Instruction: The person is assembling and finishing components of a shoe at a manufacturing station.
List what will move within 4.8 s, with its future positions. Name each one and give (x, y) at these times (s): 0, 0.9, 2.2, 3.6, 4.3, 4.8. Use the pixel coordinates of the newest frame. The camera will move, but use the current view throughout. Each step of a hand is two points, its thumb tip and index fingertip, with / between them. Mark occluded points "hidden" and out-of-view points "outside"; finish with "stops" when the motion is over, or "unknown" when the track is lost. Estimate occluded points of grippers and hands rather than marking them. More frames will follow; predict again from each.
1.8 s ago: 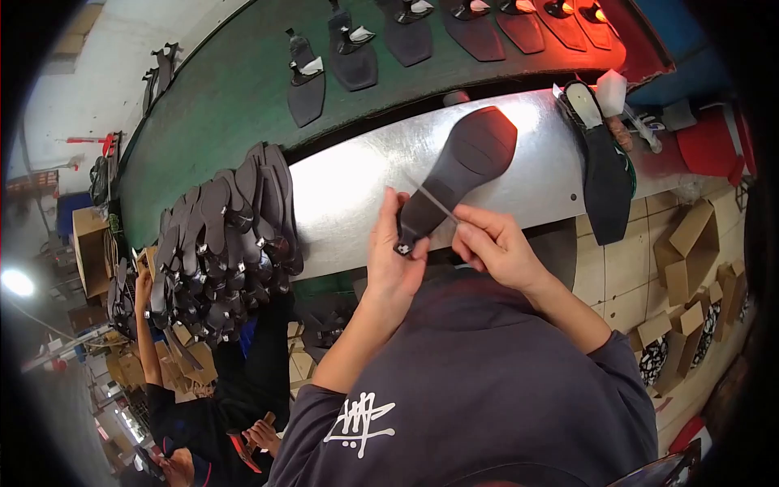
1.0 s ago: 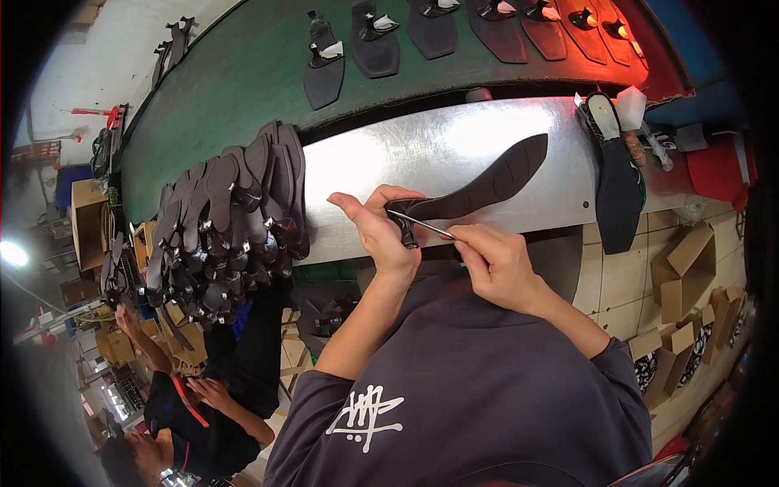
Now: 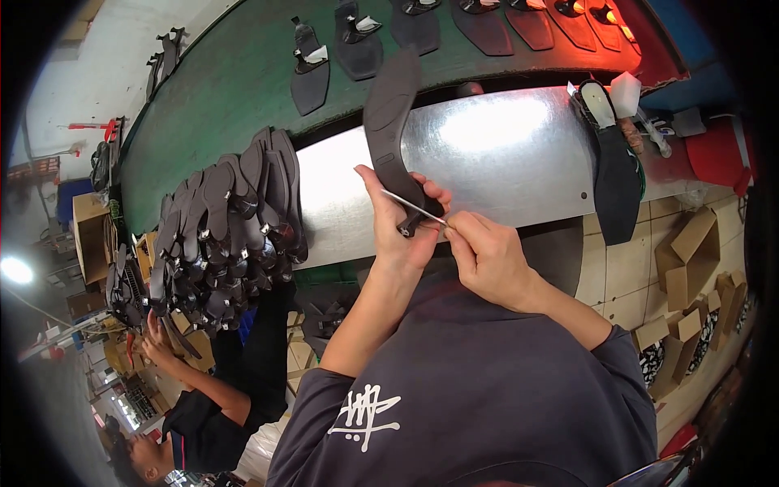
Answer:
black shoe sole with heel: (387, 140) (421, 149) (393, 154) (403, 168) (376, 165) (359, 139)
thin metal awl with wooden handle: (443, 223) (468, 200) (498, 176) (477, 214) (445, 235) (404, 290)
left hand: (355, 169)/(412, 179) (414, 175)/(439, 168) (437, 189)/(432, 152) (408, 196)/(432, 175) (352, 182)/(395, 197) (335, 163)/(389, 167)
right hand: (452, 231)/(456, 231) (451, 230)/(443, 177) (498, 191)/(480, 159) (477, 222)/(452, 190) (454, 244)/(462, 244) (420, 291)/(418, 290)

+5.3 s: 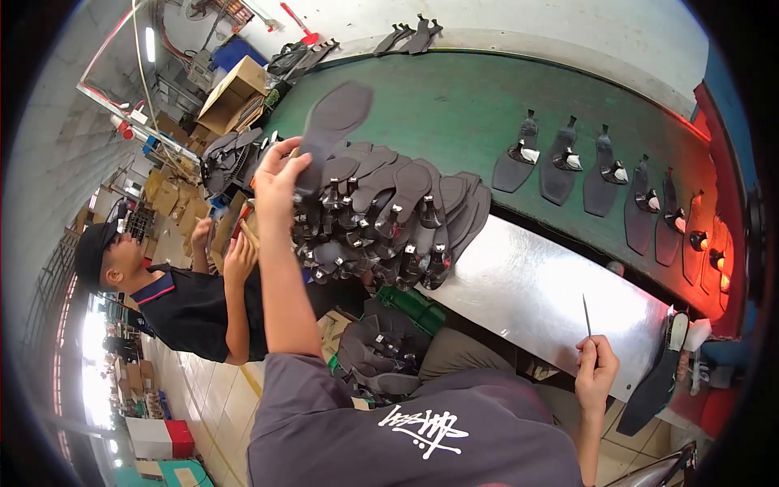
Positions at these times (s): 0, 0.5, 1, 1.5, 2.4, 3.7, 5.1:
thin metal awl with wooden handle: (590, 337) (637, 322) (646, 329) (653, 335) (652, 345) stops
black square-toed shoe sole: (517, 161) (517, 161) (517, 161) (528, 141) (588, 343) (578, 361) (570, 367)
glossy black shoe heel: (522, 153) (522, 153) (518, 149) (517, 135) (548, 326) (550, 329) (545, 337)
left hand: (307, 156)/(303, 140) (491, 166)/(484, 143) (515, 149)/(508, 142) (519, 142)/(517, 127) (540, 327)/(550, 310) (544, 330)/(559, 309) (528, 340)/(551, 323)
right hand: (589, 342)/(582, 353) (636, 338)/(641, 319) (640, 349)/(655, 326) (643, 354)/(656, 335) (575, 369)/(595, 357) (569, 369)/(583, 341) (564, 368)/(579, 343)

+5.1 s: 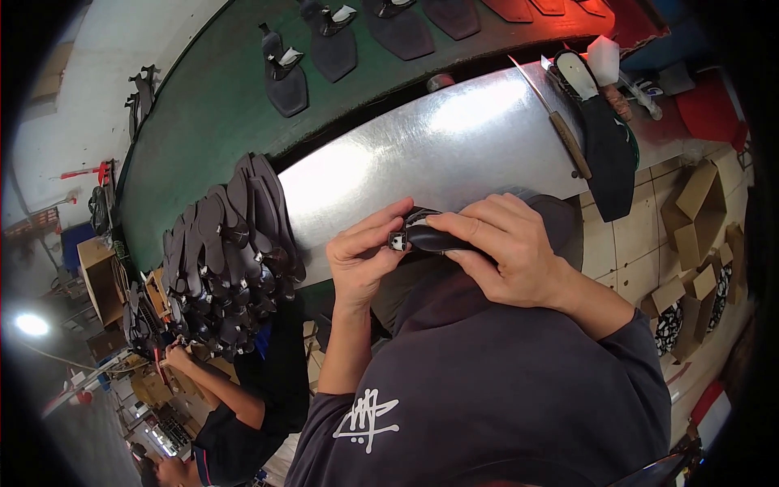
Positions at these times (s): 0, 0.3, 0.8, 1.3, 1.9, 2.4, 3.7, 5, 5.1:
thin metal awl with wooden handle: (556, 119) (556, 119) (556, 119) (556, 119) (556, 119) (556, 119) (556, 119) (431, 216) (440, 208)
black square-toed shoe sole: (469, 239) (466, 243) (464, 232) (464, 232) (457, 237) (451, 229) (463, 255) (420, 150) (424, 158)
glossy black shoe heel: (414, 233) (419, 235) (420, 230) (421, 224) (415, 225) (411, 226) (417, 260) (401, 233) (403, 235)
left hand: (401, 251)/(399, 220) (399, 256)/(404, 225) (401, 242)/(412, 208) (402, 232)/(415, 197) (412, 232)/(412, 197) (403, 227)/(410, 195) (428, 248)/(433, 245) (383, 200)/(398, 203) (381, 199)/(400, 202)
right hand: (458, 251)/(440, 220) (456, 252)/(441, 225) (457, 243)/(439, 206) (450, 238)/(441, 230) (447, 255)/(447, 238) (445, 254)/(443, 240) (451, 250)/(454, 241) (448, 223)/(429, 197) (450, 217)/(433, 198)

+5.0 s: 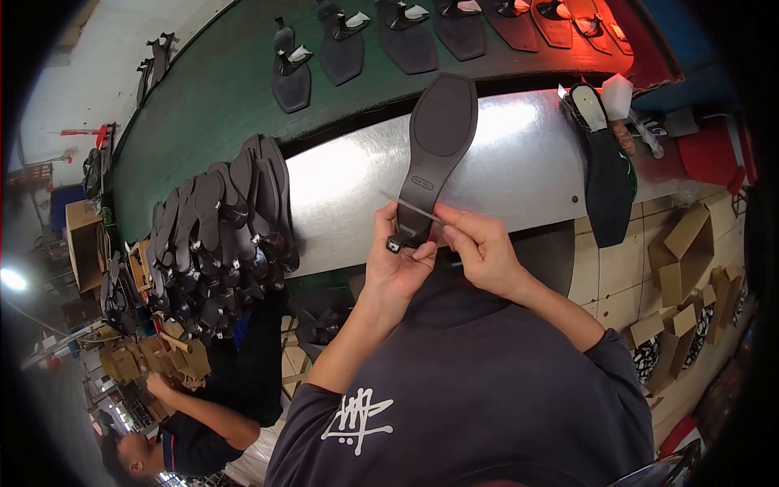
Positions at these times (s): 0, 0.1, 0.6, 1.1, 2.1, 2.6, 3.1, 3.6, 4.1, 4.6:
thin metal awl with wooden handle: (438, 219) (448, 212) (441, 227) (427, 254) (430, 250) (452, 206) (464, 186) (449, 223) (504, 193) (484, 161)
black square-toed shoe sole: (433, 156) (436, 164) (465, 178) (462, 184) (377, 160) (379, 155) (366, 166) (349, 185) (300, 149) (139, 263)
glossy black shoe heel: (404, 234) (405, 236) (392, 234) (383, 235) (399, 235) (409, 213) (436, 207) (440, 211) (344, 213) (152, 297)
left hand: (390, 199)/(405, 204) (388, 198)/(406, 203) (331, 211)/(399, 219) (309, 220)/(388, 218) (345, 184)/(400, 208) (369, 184)/(415, 174) (421, 210)/(422, 176) (428, 228)/(408, 176) (318, 217)/(320, 183) (124, 303)/(125, 301)
right hand: (452, 229)/(437, 202) (455, 223)/(440, 203) (449, 238)/(425, 224) (441, 265)/(434, 254) (440, 259)/(442, 257) (438, 237)/(436, 189) (469, 208)/(455, 173) (455, 230)/(438, 193) (499, 175)/(482, 143) (487, 153)/(466, 146)

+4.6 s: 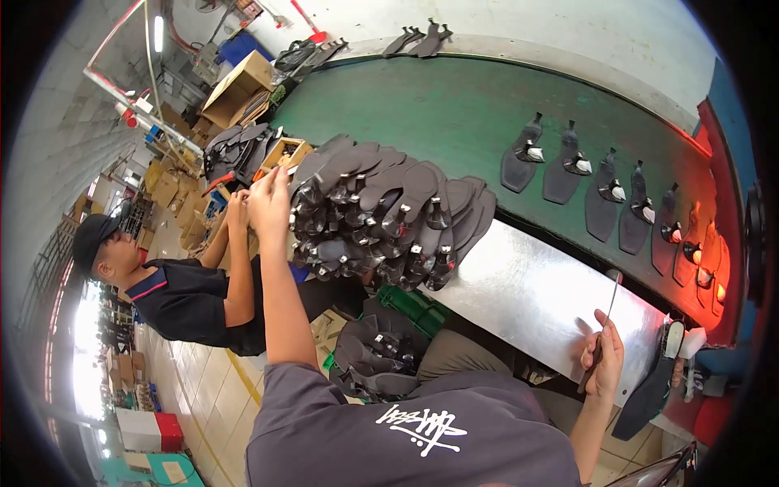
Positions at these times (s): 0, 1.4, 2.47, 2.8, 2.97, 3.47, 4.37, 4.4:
thin metal awl with wooden handle: (604, 329) (654, 339) (651, 350) stops
black square-toed shoe sole: (522, 159) (519, 151) (586, 322) (589, 354) (629, 358) (581, 357) (578, 363) (577, 363)
glossy black shoe heel: (528, 152) (517, 145) (575, 309) (572, 339) (563, 338) (549, 325) stops
left hand: (283, 169)/(279, 168) (525, 154)/(516, 145) (575, 328)/(580, 310) (564, 351)/(575, 334) (562, 341)/(577, 326) (550, 321)/(563, 300) (553, 329)/(567, 307) (553, 329)/(566, 308)
right hand: (607, 325)/(598, 312) (636, 357)/(651, 335) (610, 340)/(612, 332) (619, 350)/(608, 333) (637, 355)/(641, 337) (572, 373)/(598, 343) (573, 368)/(589, 346) (573, 368)/(589, 346)

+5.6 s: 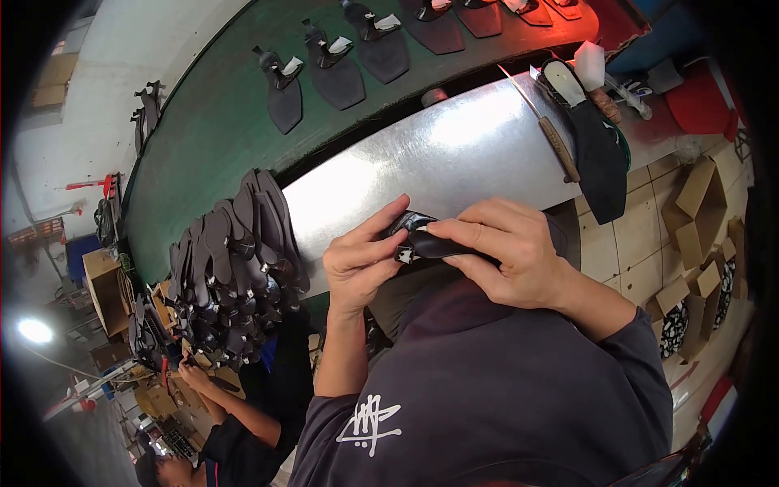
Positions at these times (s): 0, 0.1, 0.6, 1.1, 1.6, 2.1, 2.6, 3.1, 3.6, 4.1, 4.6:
thin metal awl with wooden handle: (544, 123) (544, 123) (544, 123) (544, 123) (544, 123) (544, 123) (544, 123) (544, 123) (544, 123) (544, 123) (455, 208)
black square-toed shoe sole: (465, 246) (465, 247) (465, 230) (461, 232) (456, 243) (450, 240) (455, 248) (455, 252) (451, 258) (416, 178) (413, 163)
glossy black shoe heel: (411, 237) (413, 238) (421, 234) (422, 229) (414, 233) (413, 230) (412, 237) (415, 248) (411, 252) (360, 237) (392, 236)
left hand: (399, 265)/(402, 230) (401, 266)/(405, 232) (404, 239)/(411, 206) (405, 240)/(413, 203) (412, 238)/(415, 210) (408, 235)/(413, 207) (398, 221)/(409, 192) (415, 239)/(430, 225) (427, 235)/(430, 235) (341, 225)/(353, 214) (375, 212)/(392, 207)
right hand: (456, 256)/(445, 229) (455, 257)/(443, 230) (456, 242)/(442, 210) (451, 243)/(442, 234) (449, 264)/(445, 245) (446, 257)/(444, 247) (452, 253)/(446, 230) (452, 252)/(451, 227) (448, 250)/(449, 235) (509, 131)/(501, 108) (473, 221)/(449, 194)

